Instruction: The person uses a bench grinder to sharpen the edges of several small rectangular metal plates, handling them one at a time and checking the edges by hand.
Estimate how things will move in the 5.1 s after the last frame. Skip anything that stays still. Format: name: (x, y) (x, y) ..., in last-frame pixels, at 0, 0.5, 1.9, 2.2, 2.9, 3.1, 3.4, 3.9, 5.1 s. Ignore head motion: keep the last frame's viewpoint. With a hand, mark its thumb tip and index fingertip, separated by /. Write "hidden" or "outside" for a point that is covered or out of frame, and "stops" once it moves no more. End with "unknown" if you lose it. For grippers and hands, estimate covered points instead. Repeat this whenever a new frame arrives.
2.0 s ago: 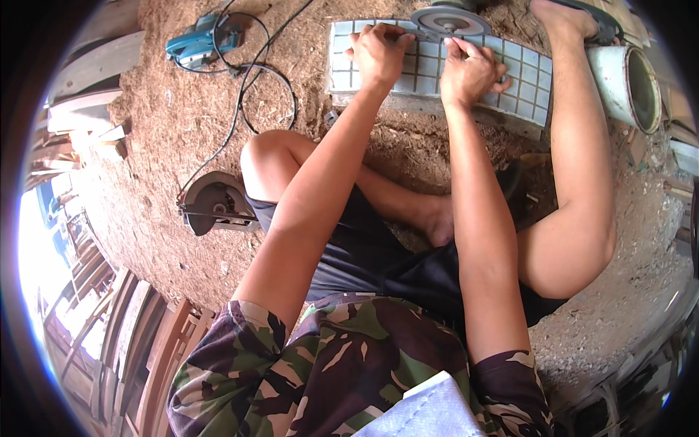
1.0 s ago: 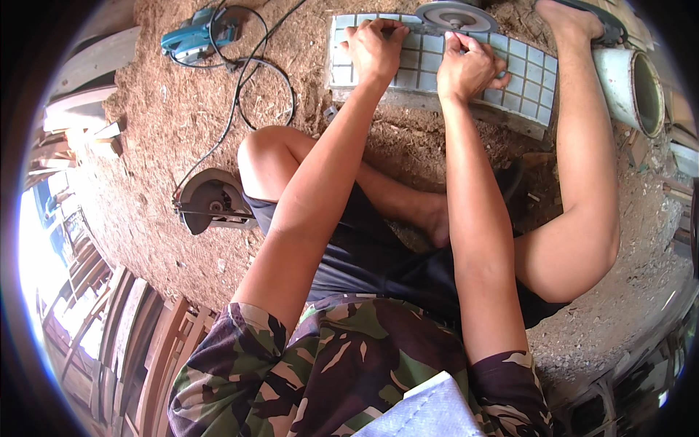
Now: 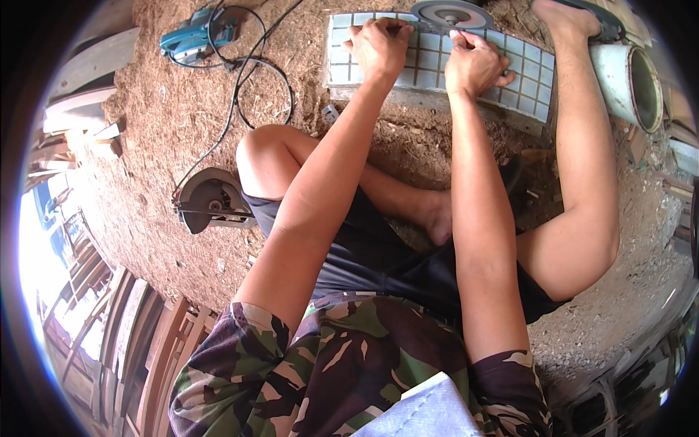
slotted rectangular metal plate: (430, 31) (446, 33) (465, 36) (458, 34) (442, 31) (439, 30) (434, 29) (428, 29) (371, 32)
left hand: (412, 28)/(403, 27) (426, 32)/(419, 32) (443, 36)/(435, 37) (436, 34)/(429, 36) (419, 32)/(413, 33) (417, 31)/(409, 31) (414, 31)/(407, 31) (407, 31)/(402, 33) (349, 30)/(348, 27)
right hand: (455, 34)/(459, 35) (468, 35)/(473, 39) (484, 41)/(489, 44) (477, 39)/(481, 41) (464, 36)/(467, 37) (460, 35)/(465, 37) (458, 34)/(462, 36) (452, 33)/(457, 34) (390, 46)/(399, 45)

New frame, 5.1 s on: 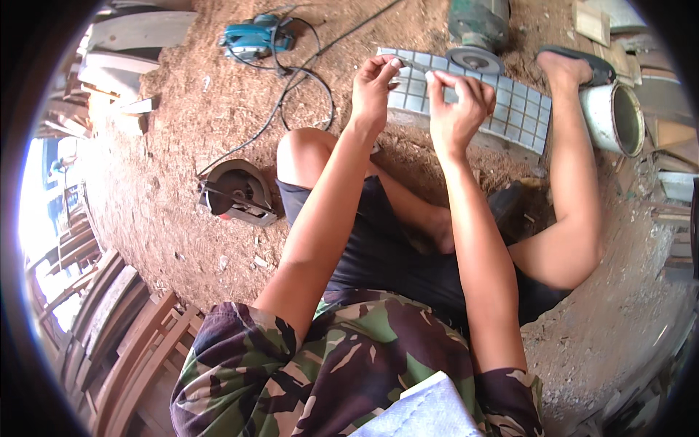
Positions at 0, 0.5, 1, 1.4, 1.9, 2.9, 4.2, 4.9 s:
slotted rectangular metal plate: (414, 66) (340, 137) (336, 297) (440, 387) (514, 209) (622, 121) (540, 47) (543, 102)
slotted rectangular metal plate: (368, 137) (368, 137) (368, 137) (368, 137) (368, 137) (368, 137) (368, 137) (412, 167)
left hand: (396, 61)/(394, 59) (327, 92)/(356, 60) (282, 250)/(328, 184) (394, 336)/(420, 261) (486, 217)/(457, 170) (500, 152)/(493, 132) (450, 146)/(441, 141) (367, 136)/(360, 127)
right hand: (428, 78)/(435, 78) (341, 205)/(348, 217) (352, 321)/(365, 346) (434, 414)/(457, 426) (569, 217)/(555, 216) (624, 109)/(630, 114) (562, 37)/(555, 35) (561, 97)/(557, 92)

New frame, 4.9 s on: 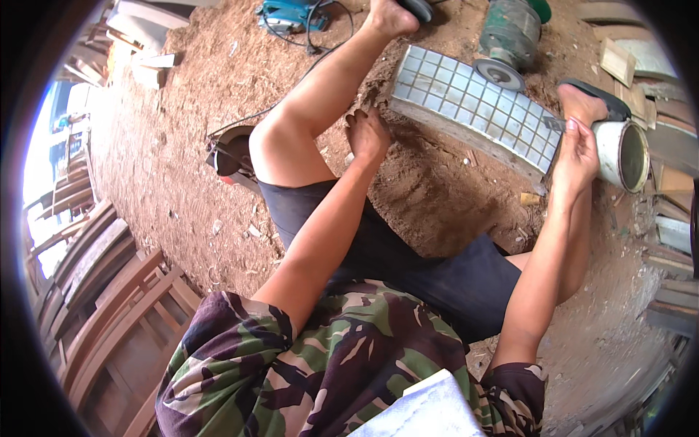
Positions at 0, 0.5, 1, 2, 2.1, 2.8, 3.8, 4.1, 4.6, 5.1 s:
slotted rectangular metal plate: (556, 125) (500, 121) (475, 91) (472, 83) (472, 83) (476, 81) (482, 84) (485, 85) (489, 87) (496, 91)
slotted rectangular metal plate: (421, 163) (446, 190) (452, 213) stops
left hand: (382, 127)/(377, 117) (449, 176)/(451, 166) (463, 86)/(455, 81) (458, 82)/(452, 79) (459, 81)/(452, 78) (461, 76)/(456, 74) (468, 78)/(462, 77) (470, 81)/(465, 78) (474, 82)/(468, 80) (481, 86)/(474, 84)
right hand: (573, 122)/(570, 118) (513, 122)/(516, 119) (490, 96)/(492, 95) (489, 88)/(490, 89) (489, 88)/(490, 88) (492, 89)/(493, 90) (498, 91)/(499, 93) (500, 91)/(501, 95) (505, 94)/(504, 97) (511, 98)/(511, 101)

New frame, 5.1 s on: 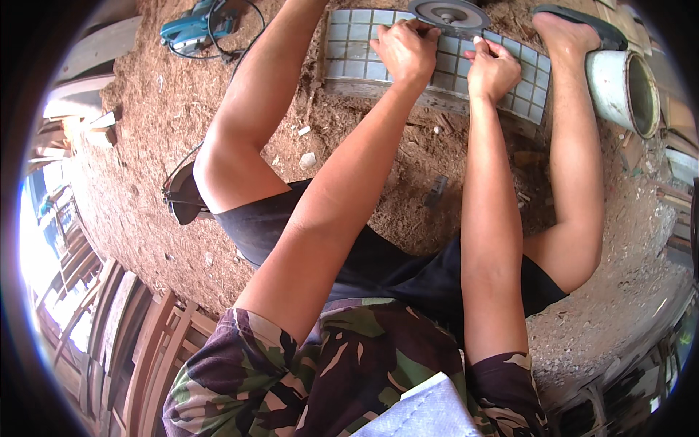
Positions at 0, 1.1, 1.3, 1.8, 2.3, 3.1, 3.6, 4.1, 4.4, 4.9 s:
slotted rectangular metal plate: (457, 34) (438, 35) (419, 30) (418, 27) (421, 27) (426, 28) (432, 30) (438, 31) (443, 31) (447, 32)
left hand: (435, 32)/(426, 32) (419, 34)/(411, 33) (397, 32)/(391, 32) (398, 26)/(391, 28) (401, 27)/(392, 27) (406, 27)/(399, 29) (411, 27)/(405, 29) (418, 28)/(410, 29) (421, 31)/(414, 31) (425, 31)/(417, 31)
right hand: (477, 39)/(478, 41) (461, 42)/(461, 41) (442, 31)/(443, 33) (441, 30)/(444, 32) (444, 31)/(445, 32) (450, 32)/(450, 34) (456, 34)/(457, 35) (461, 33)/(461, 37) (465, 35)/(465, 37) (468, 36)/(469, 38)

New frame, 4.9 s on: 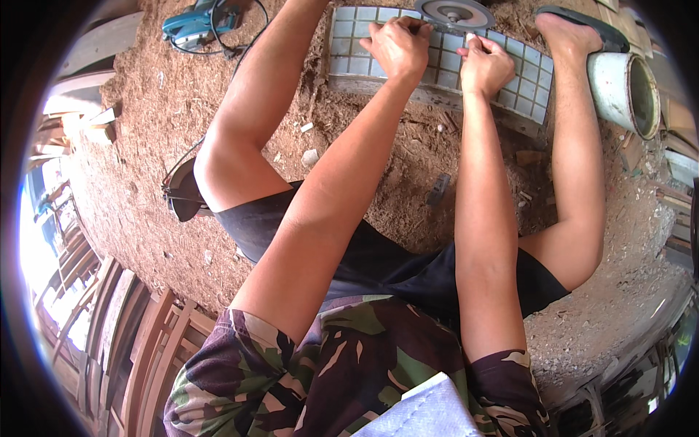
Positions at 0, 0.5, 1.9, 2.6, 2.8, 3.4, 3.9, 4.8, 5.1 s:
slotted rectangular metal plate: (450, 31) (455, 32) (473, 37) (513, 65) (513, 74) (518, 128) (688, 214) (628, 90) (628, 76)
left hand: (428, 30)/(420, 29) (434, 31)/(426, 31) (452, 34)/(443, 35) (498, 36)/(521, 38) (498, 33)/(534, 29) (536, 59)/(576, 37) (640, 104)/(633, 90) (539, 101)/(544, 94) (475, 128)/(473, 114)
right hand: (471, 35)/(472, 38) (476, 36)/(476, 38) (493, 43)/(494, 44) (497, 118)/(512, 114) (482, 154)/(513, 150) (451, 208)/(496, 219) (693, 237)/(693, 229) (633, 84)/(633, 87) (655, 96)/(648, 89)

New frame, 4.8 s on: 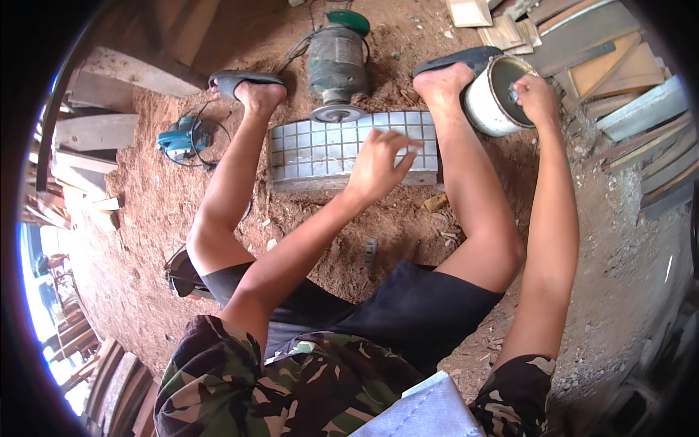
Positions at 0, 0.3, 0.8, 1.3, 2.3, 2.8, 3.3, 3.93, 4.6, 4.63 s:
slotted rectangular metal plate: (514, 94) (468, 86) (350, 185) (331, 190) (323, 229) (312, 246) (307, 251) (311, 239) (306, 226) (308, 225)
left hand: (412, 154)/(417, 146) (353, 194)/(358, 185) (328, 200)/(329, 204) (313, 188)/(323, 192) (308, 210)/(313, 216) (298, 216)/(306, 225) (293, 219)/(302, 227) (302, 214)/(308, 222) (289, 201)/(302, 205) (290, 201)/(303, 205)
right hand: (516, 85)/(519, 87) (496, 83)/(492, 82) (322, 186)/(348, 175) (343, 181)/(347, 185) (319, 205)/(327, 217) (314, 237)/(318, 234) (313, 234)/(313, 240) (315, 238)/(320, 230) (317, 248)/(314, 219) (317, 242)/(313, 217)

